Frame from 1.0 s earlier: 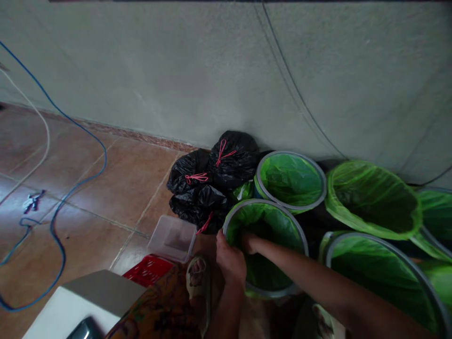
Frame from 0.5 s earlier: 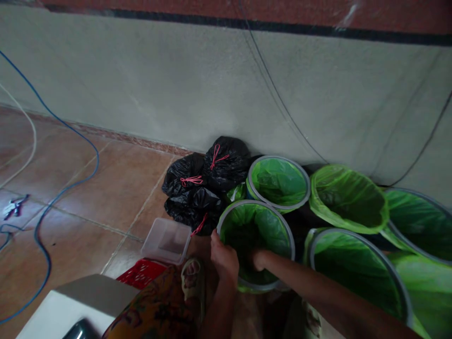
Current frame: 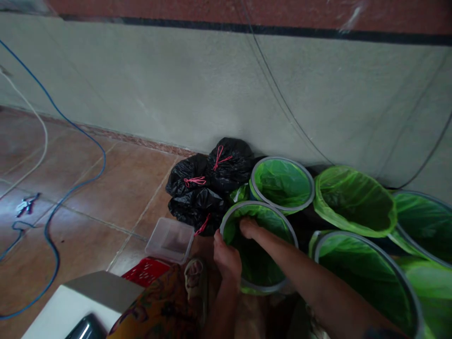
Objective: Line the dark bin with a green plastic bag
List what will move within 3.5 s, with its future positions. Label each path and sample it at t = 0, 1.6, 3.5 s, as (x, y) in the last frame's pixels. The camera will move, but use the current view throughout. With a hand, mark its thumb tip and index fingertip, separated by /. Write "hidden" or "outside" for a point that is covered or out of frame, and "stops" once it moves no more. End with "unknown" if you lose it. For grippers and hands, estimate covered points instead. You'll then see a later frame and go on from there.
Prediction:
dark bin with green liner and grey rim: (259, 247) (254, 261) (274, 260)
left hand: (225, 249)/(220, 231) (219, 253)/(215, 233) (255, 292)/(251, 280)

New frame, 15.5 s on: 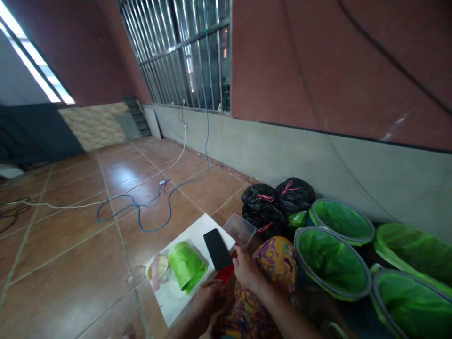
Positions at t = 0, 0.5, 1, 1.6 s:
black smartphone: (218, 249) (217, 250) (219, 246) (253, 241)
left hand: (225, 285)/(224, 284) (221, 275)/(220, 269) (216, 265)/(219, 264) (242, 238)/(271, 253)
right hand: (235, 260)/(232, 247) (228, 257)/(226, 263) (228, 251)/(229, 256) (270, 264)/(264, 264)

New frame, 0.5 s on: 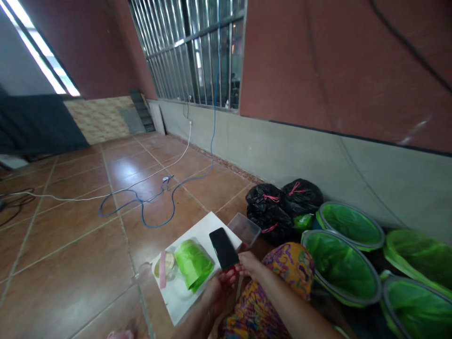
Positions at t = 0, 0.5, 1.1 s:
black smartphone: (224, 249) (226, 244) (265, 242)
left hand: (229, 274)/(227, 268) (224, 264)/(227, 263) (255, 238)/(285, 255)
right hand: (236, 257)/(233, 262) (236, 250)/(238, 255) (286, 267)/(277, 266)

